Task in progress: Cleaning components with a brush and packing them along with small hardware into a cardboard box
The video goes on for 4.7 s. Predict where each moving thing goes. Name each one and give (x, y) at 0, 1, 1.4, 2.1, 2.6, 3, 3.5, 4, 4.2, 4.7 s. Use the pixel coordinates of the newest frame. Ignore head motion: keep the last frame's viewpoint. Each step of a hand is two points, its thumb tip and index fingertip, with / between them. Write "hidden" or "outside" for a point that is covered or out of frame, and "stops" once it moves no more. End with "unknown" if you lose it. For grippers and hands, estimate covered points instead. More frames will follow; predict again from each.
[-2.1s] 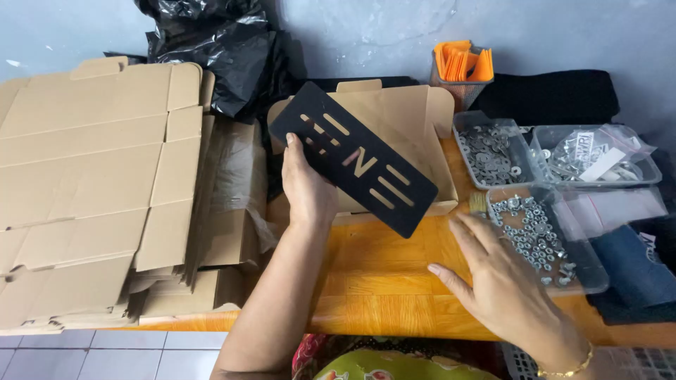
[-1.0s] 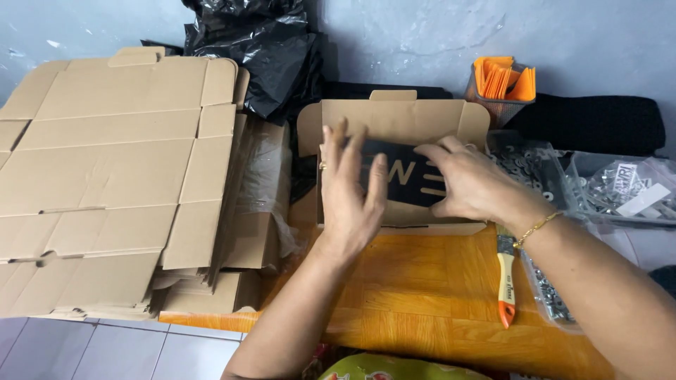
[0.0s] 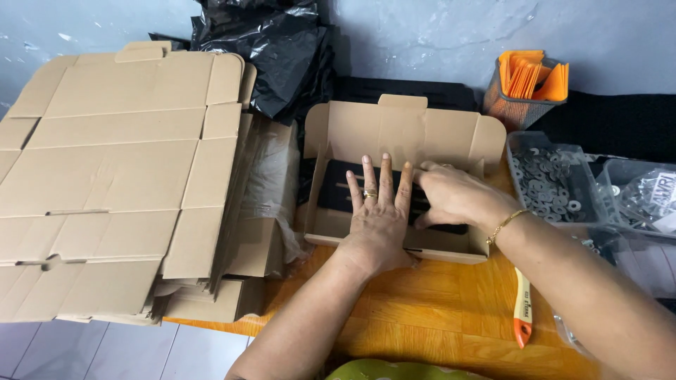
black plate with N cutout: (393, 195) (395, 223) (399, 222) stops
plain black rectangular pad: (618, 127) (618, 127) (618, 127) (618, 127) (618, 127) (666, 118) (667, 96) outside (613, 210) (538, 258)
left hand: (414, 270)/(405, 167) (416, 269)/(401, 191) (426, 286)/(416, 195) (410, 172)/(410, 161) (423, 183)/(419, 169) (442, 199)/(432, 183) (443, 208)/(435, 190) (449, 201)/(447, 205) (452, 199)/(459, 193) (423, 206)/(435, 181)
right hand: (418, 231)/(414, 182) (424, 220)/(425, 211) (423, 229)/(427, 210) (601, 105)/(612, 98) (528, 135)/(567, 138) (595, 114)/(595, 134) (662, 89)/(644, 101) outside (509, 200)/(504, 188) (472, 252)/(480, 219)

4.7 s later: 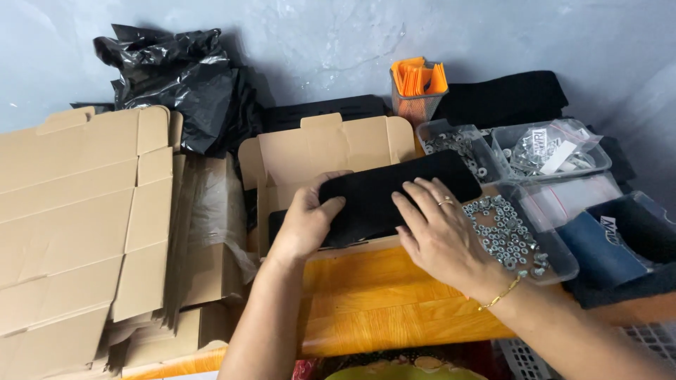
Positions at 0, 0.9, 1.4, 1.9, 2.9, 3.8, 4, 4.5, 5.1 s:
plain black rectangular pad: (398, 195) (361, 294) (357, 296) (337, 300) (350, 301) (361, 278) (361, 282) (381, 274) (366, 272)
paintbrush with orange-tipped handle: (457, 247) (459, 243) (464, 237) (455, 273) (457, 306) (360, 290) (446, 254) (336, 281) (365, 279)
left hand: (346, 197)/(353, 174) (298, 295)/(307, 265) (309, 294)/(296, 262) (347, 328)/(325, 286) (318, 290)/(304, 259) (316, 275)/(309, 260) (314, 276)/(310, 266) (304, 281)/(311, 255) (300, 293)/(315, 257)
right hand: (397, 225)/(392, 195) (447, 288)/(454, 254) (466, 284)/(469, 252) (490, 260)/(482, 246) (467, 310)/(464, 293) (366, 295)/(365, 288) (450, 242)/(458, 242) (335, 275)/(334, 277) (370, 286)/(367, 275)

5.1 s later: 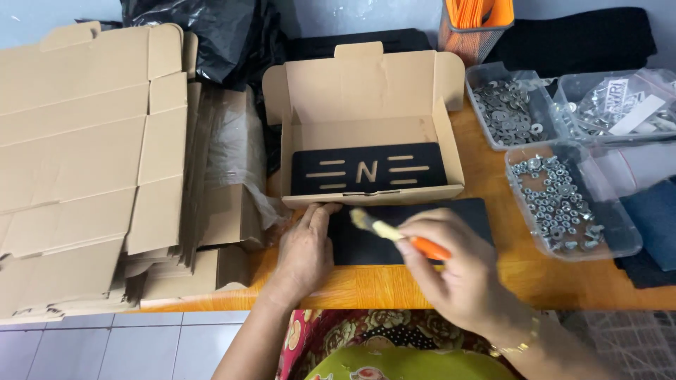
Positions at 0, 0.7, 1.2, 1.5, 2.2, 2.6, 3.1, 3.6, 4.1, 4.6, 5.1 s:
paintbrush with orange-tipped handle: (398, 235) (382, 264) (549, 251) (440, 238) (434, 227) (372, 237) (507, 199) (422, 239) (360, 271) (516, 234) (536, 240)
right hand: (404, 244)/(403, 231) (388, 278)/(384, 261) (564, 247)/(567, 239) (448, 242)/(453, 234) (442, 226)/(448, 220) (378, 252)/(374, 235) (514, 202)/(514, 186) (429, 252)/(427, 244) (366, 292)/(360, 275) (527, 238)/(532, 226) (534, 244)/(537, 232)

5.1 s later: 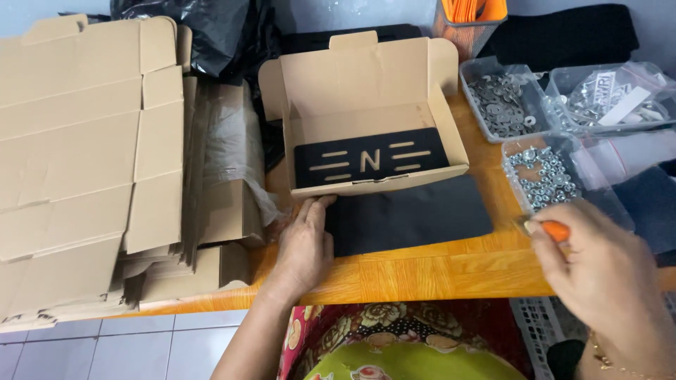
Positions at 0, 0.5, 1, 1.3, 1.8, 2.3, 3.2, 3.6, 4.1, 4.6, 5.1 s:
plain black rectangular pad: (406, 215) (401, 216) (403, 214) (407, 216) (396, 217) (410, 211) (406, 213) (400, 218) (394, 219) (420, 246) (409, 278)
paintbrush with orange-tipped handle: (539, 227) (472, 235) (418, 261) (538, 225) (432, 216) (365, 232) (373, 247) (509, 190) (456, 204) (552, 219) (572, 235)
left hand: (321, 238)/(333, 198) (319, 237)/(333, 197) (320, 236)/(331, 196) (321, 238)/(335, 197) (318, 238)/(331, 198) (322, 213)/(334, 197) (326, 222)/(334, 195) (318, 232)/(331, 194) (327, 224)/(329, 199) (335, 232)/(338, 229) (314, 249)/(323, 252)
right hand: (538, 231)/(539, 220) (477, 240)/(478, 236) (422, 279)/(421, 268) (539, 222)/(543, 215) (437, 226)/(439, 219) (372, 245)/(364, 231) (379, 256)/(374, 249) (519, 184)/(524, 179) (461, 214)/(463, 206) (564, 214)/(567, 210) (596, 234)/(591, 231)

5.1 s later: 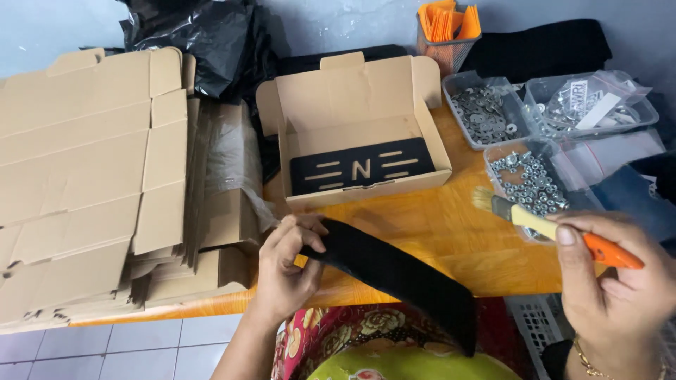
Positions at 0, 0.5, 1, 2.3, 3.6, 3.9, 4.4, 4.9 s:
plain black rectangular pad: (399, 274) (389, 264) (401, 279) (388, 231) (385, 227) (395, 225) (394, 226) (402, 217)
paintbrush with orange-tipped handle: (547, 227) (497, 251) (485, 252) (418, 237) (430, 222) (466, 214) (483, 204) (356, 229)
left hand: (309, 250)/(317, 251) (296, 253)/(304, 239) (385, 284)/(379, 244) (364, 250)/(347, 211) (365, 249)/(339, 212) (367, 248)/(333, 208) (369, 251)/(327, 205) (367, 251)/(318, 200)
right hand: (567, 225)/(564, 223) (503, 255)/(505, 245) (490, 255)/(491, 244) (424, 250)/(424, 242) (437, 230)/(437, 221) (475, 220)/(474, 211) (492, 202)/(495, 195) (360, 239)/(359, 231)

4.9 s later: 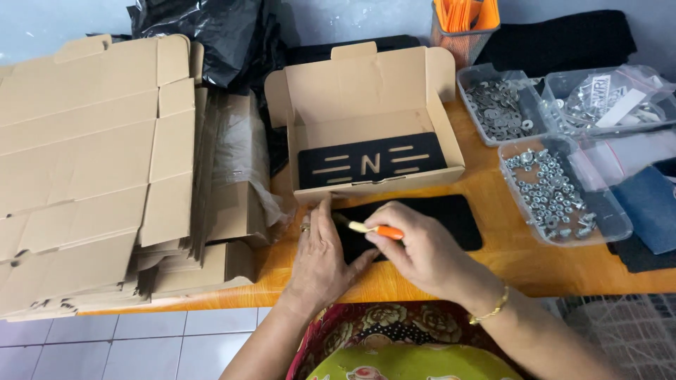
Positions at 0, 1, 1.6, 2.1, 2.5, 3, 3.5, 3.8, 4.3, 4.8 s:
paintbrush with orange-tipped handle: (365, 228) (504, 225) (459, 226) (434, 254) (503, 241) (427, 245) (510, 221) (391, 246) (472, 216) (509, 202)
left hand: (376, 250)/(327, 197) (376, 249)/(353, 210) (360, 244)/(356, 212) (359, 245)/(355, 211) (351, 258)/(356, 232) (345, 256)/(354, 238) (351, 252)/(353, 242) (366, 243)/(356, 217) (360, 234)/(355, 232) (347, 241)/(354, 230)
right hand: (370, 237)/(369, 229) (514, 233)/(516, 222) (466, 240)/(465, 225) (443, 256)/(441, 248) (513, 234)/(512, 231) (439, 251)/(433, 240) (519, 218)/(523, 213) (392, 267)/(390, 252) (474, 234)/(476, 219) (516, 208)/(520, 200)

